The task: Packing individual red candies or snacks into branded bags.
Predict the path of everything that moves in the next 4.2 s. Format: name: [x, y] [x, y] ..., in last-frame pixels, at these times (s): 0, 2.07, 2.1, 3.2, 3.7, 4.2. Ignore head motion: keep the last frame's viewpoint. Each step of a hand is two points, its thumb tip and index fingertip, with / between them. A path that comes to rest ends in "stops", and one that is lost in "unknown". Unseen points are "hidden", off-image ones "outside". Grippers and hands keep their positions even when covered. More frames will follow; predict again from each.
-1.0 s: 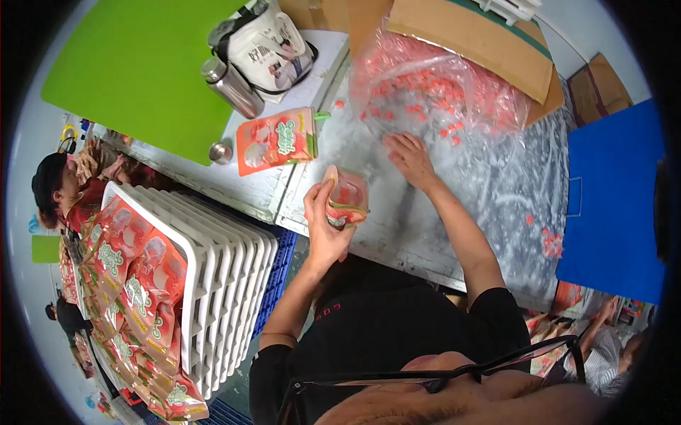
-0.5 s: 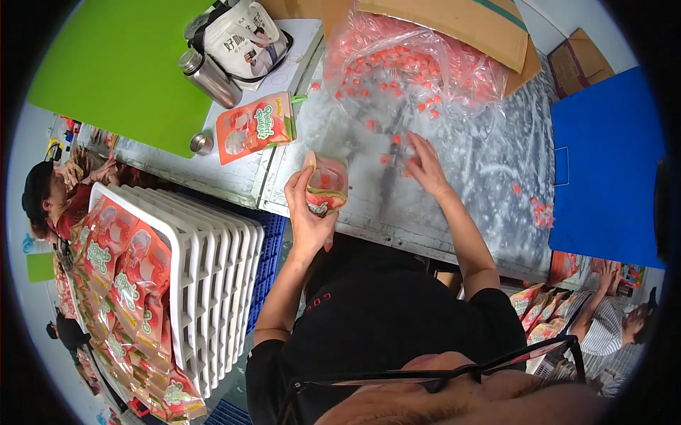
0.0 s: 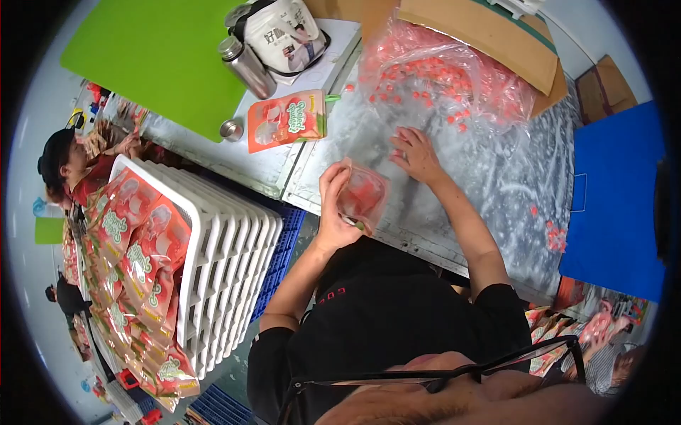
red branded candy pouch: [361, 198] [383, 189] [383, 189] [380, 201] [373, 201] [372, 200]
left hand: [366, 208]/[348, 166] [382, 218]/[346, 157] [380, 218]/[353, 159] [369, 188]/[370, 175] [365, 182]/[370, 172] [362, 183]/[363, 175]
right hand: [393, 160]/[393, 140] [410, 205]/[403, 197] [409, 206]/[402, 198] [395, 179]/[392, 176] [385, 183]/[381, 175] [380, 181]/[376, 173]

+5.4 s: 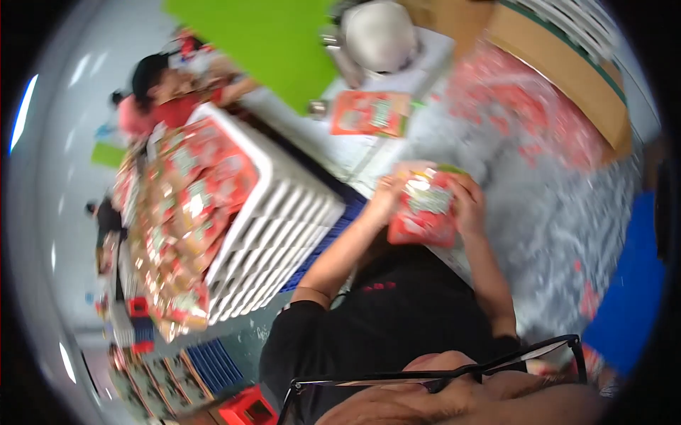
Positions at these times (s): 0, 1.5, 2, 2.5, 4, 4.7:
red branded candy pouch: [426, 206] [201, 153] [216, 155] [217, 169] stops
red branded candy pouch: [370, 114] [370, 114] [370, 114] [370, 114] [420, 175] [403, 202]
left hand: [411, 174]/[417, 181] [255, 158]/[240, 145] [230, 138]/[219, 129] [217, 118]/[212, 114] [448, 204]/[439, 203] [455, 203]/[446, 201]
right hand: [452, 183]/[447, 178] [437, 166]/[430, 166] [321, 186]/[303, 165] [387, 188]/[379, 166] [468, 200]/[469, 184] [434, 229]/[437, 222]

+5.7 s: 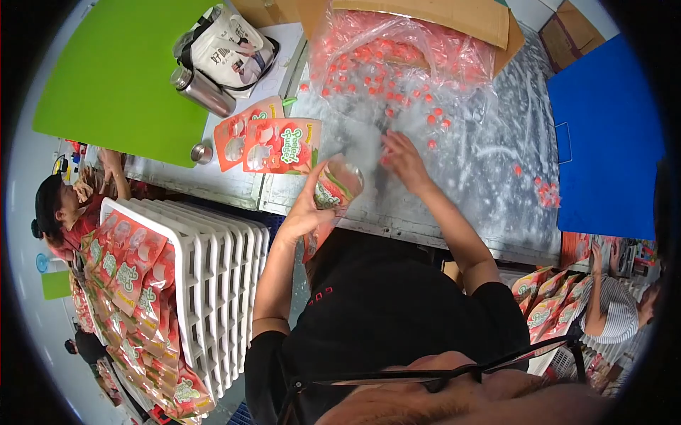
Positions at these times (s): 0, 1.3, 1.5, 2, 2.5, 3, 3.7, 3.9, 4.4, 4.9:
red branded candy pouch: [332, 197] [349, 192] [347, 185] [337, 181] [334, 185] [330, 186] [352, 188] [358, 185] [359, 189] [345, 177]
handful of red wrapped candies: hidden hidden hidden hidden [392, 145] [386, 152] [410, 164] [389, 159] hidden hidden
left hand: [331, 215]/[330, 162] [351, 207]/[349, 160] [356, 200]/[342, 153] [345, 197]/[319, 152] [339, 201]/[317, 156] [334, 204]/[313, 158] [347, 206]/[342, 160] [354, 204]/[348, 158] [360, 203]/[348, 157] [350, 196]/[326, 154]
right hand: [387, 156]/[388, 135] [363, 166]/[364, 157] [359, 159]/[356, 154] [373, 109]/[380, 87] [423, 131]/[416, 117] [386, 168]/[380, 144] [404, 152]/[403, 149] [396, 143]/[390, 139] [370, 160]/[364, 152] [403, 106]/[410, 92]

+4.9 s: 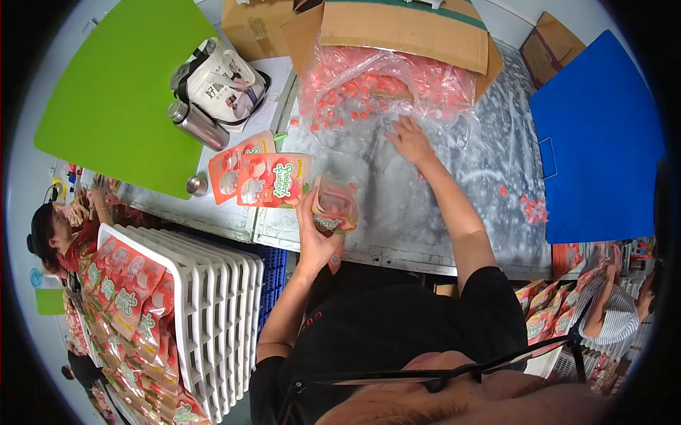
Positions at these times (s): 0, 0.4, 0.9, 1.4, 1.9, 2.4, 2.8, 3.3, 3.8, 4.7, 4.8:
red branded candy pouch: [333, 210] [332, 216] [319, 218] [319, 218] [318, 217] [317, 218] [340, 221] [348, 219] [318, 219] [338, 249] [334, 248]
handful of red wrapped candies: hidden hidden [395, 182] [400, 181] [398, 186] [392, 193] [403, 187] [350, 197] hidden hidden hidden
left hand: [339, 228]/[315, 189] [340, 231]/[316, 193] [331, 232]/[299, 196] [332, 234]/[301, 197] [330, 233]/[300, 196] [330, 234]/[301, 197] [346, 240]/[321, 198] [362, 235]/[328, 190] [367, 229]/[327, 191] [342, 236]/[343, 223] [330, 228]/[335, 218]
right hand: [387, 137]/[393, 122] [370, 200]/[371, 175] [405, 173]/[406, 156] [419, 157]/[411, 151] [408, 170]/[403, 156] [389, 198]/[384, 174] [395, 184]/[394, 181] [363, 188]/[352, 184] [342, 219]/[336, 206] [354, 233]/[349, 229] [341, 221]/[338, 213]

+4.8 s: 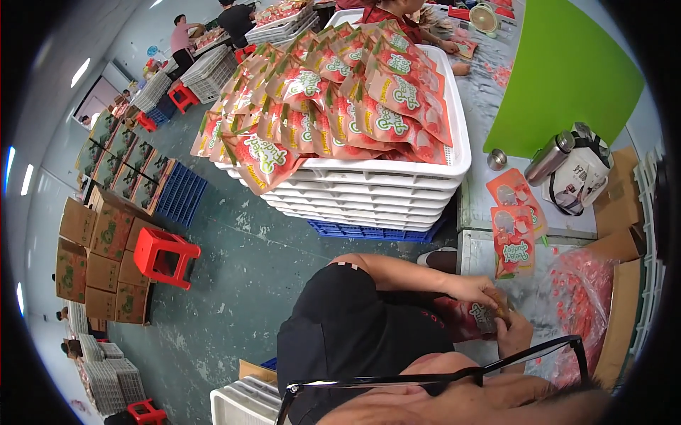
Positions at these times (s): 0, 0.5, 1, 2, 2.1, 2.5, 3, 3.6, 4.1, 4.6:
red branded candy pouch: [471, 316] [478, 312] [477, 314] [492, 299] [494, 300] [518, 289] [528, 279] [532, 122] [400, 49] [423, 75]
left hand: [492, 312]/[498, 314] [500, 294]/[509, 297] [499, 297]/[507, 298] [511, 276]/[515, 282] [511, 278]/[516, 283] [523, 268]/[533, 284] [545, 252]/[549, 259] [507, 61]/[503, 81] [395, 31]/[386, 7] [521, 235]/[528, 221]
right hand: [497, 321]/[503, 317] [507, 319]/[515, 312] [507, 314]/[509, 308] [523, 301]/[522, 299] [524, 300]/[523, 298] [499, 290]/[532, 275] [560, 291]/[565, 283] [572, 282]/[575, 265] [556, 331]/[557, 329] [568, 302]/[574, 304]

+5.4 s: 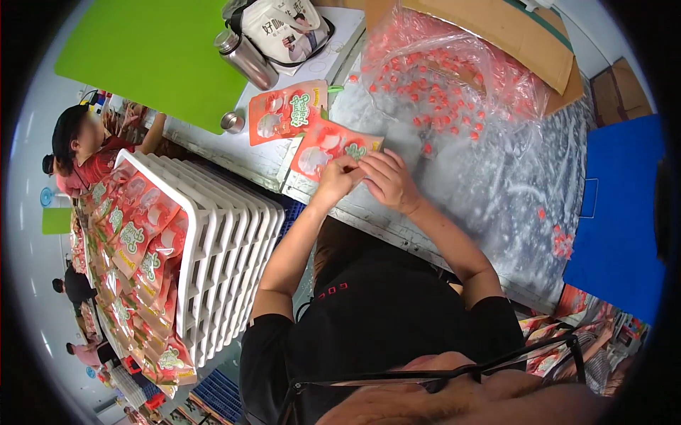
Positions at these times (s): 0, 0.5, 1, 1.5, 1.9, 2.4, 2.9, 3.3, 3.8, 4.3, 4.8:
red branded candy pouch: [335, 151] [335, 182] [331, 189] [325, 196] [359, 212] [354, 213] [347, 209] [336, 208] [343, 205] [354, 201] [374, 188]
handful of red wrapped candies: hidden hidden hidden hidden hidden hidden [412, 175] [408, 178] [398, 171] [399, 179] hidden
left hand: [361, 168]/[357, 173] [362, 175]/[362, 180] [364, 196]/[359, 203] [363, 189]/[357, 191] [364, 226]/[371, 167] [348, 220]/[354, 170] [343, 222]/[346, 173] [338, 218]/[335, 172] [340, 216]/[338, 169] [359, 212]/[369, 170] [370, 199]/[365, 156]
right hand: [368, 182]/[362, 163] [371, 191]/[371, 184] [369, 203]/[372, 201] [358, 219]/[356, 207] [364, 229]/[363, 212] [400, 142]/[409, 123] [471, 160]/[457, 144] [426, 180]/[429, 160] [392, 190]/[391, 169] [388, 178]/[391, 171] [412, 157]/[398, 149]

